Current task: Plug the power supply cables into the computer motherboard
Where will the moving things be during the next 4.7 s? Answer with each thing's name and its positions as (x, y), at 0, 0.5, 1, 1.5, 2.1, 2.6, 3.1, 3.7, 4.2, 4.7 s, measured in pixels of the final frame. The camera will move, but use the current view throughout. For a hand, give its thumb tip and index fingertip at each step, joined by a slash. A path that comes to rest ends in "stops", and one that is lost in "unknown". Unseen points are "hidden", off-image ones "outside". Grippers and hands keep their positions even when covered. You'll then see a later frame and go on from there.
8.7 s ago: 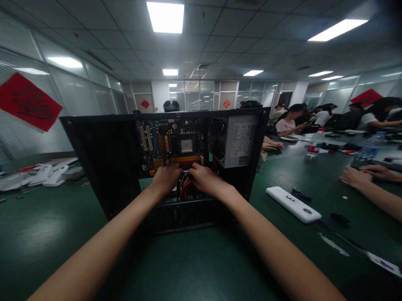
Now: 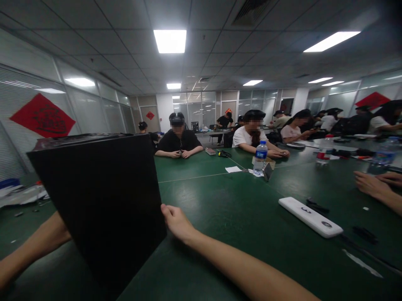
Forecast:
black open computer case: (104, 205) (128, 191) (177, 185) (187, 184) (177, 179) stops
multicolored power cable bundle with connector: hidden hidden (191, 193) (191, 193) (190, 191) (186, 190) (188, 184) (188, 180) (189, 181) (184, 186)
left hand: (83, 212)/(86, 214) (120, 222)/(111, 217) (177, 218)/(175, 207) (186, 218)/(183, 205) (176, 200)/(179, 191) (174, 206)/(179, 183) (187, 185)/(190, 175) (184, 179)/(186, 160) (184, 180)/(185, 160) (178, 192)/(182, 165)
right hand: (161, 204)/(164, 220) (190, 186)/(186, 202) unknown

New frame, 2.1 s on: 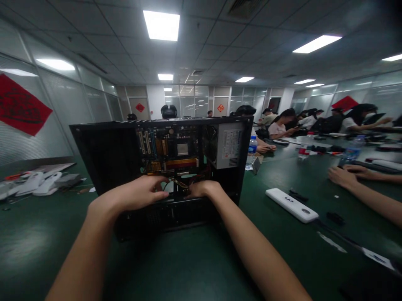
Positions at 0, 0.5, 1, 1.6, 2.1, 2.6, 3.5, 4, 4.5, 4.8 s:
multicolored power cable bundle with connector: (183, 185) (180, 184) (182, 177) (182, 172) (183, 174) (178, 178) (187, 184) (184, 184) stops
left hand: (170, 194)/(172, 185) (167, 200)/(172, 177) (181, 178)/(184, 167) (178, 172)/(180, 153) (178, 172)/(178, 152) (172, 186)/(176, 158) (179, 175)/(186, 163) (176, 174)/(179, 172) (177, 179)/(181, 178) (177, 179)/(182, 178)
right hand: (185, 203)/(190, 199) (176, 164)/(181, 176) (174, 167)/(173, 176) (176, 157)/(170, 155) (175, 159)/(168, 153) (176, 163)/(169, 147) (183, 173)/(177, 171) (192, 174)/(190, 174) (195, 178)/(191, 176) (194, 180)/(190, 178)

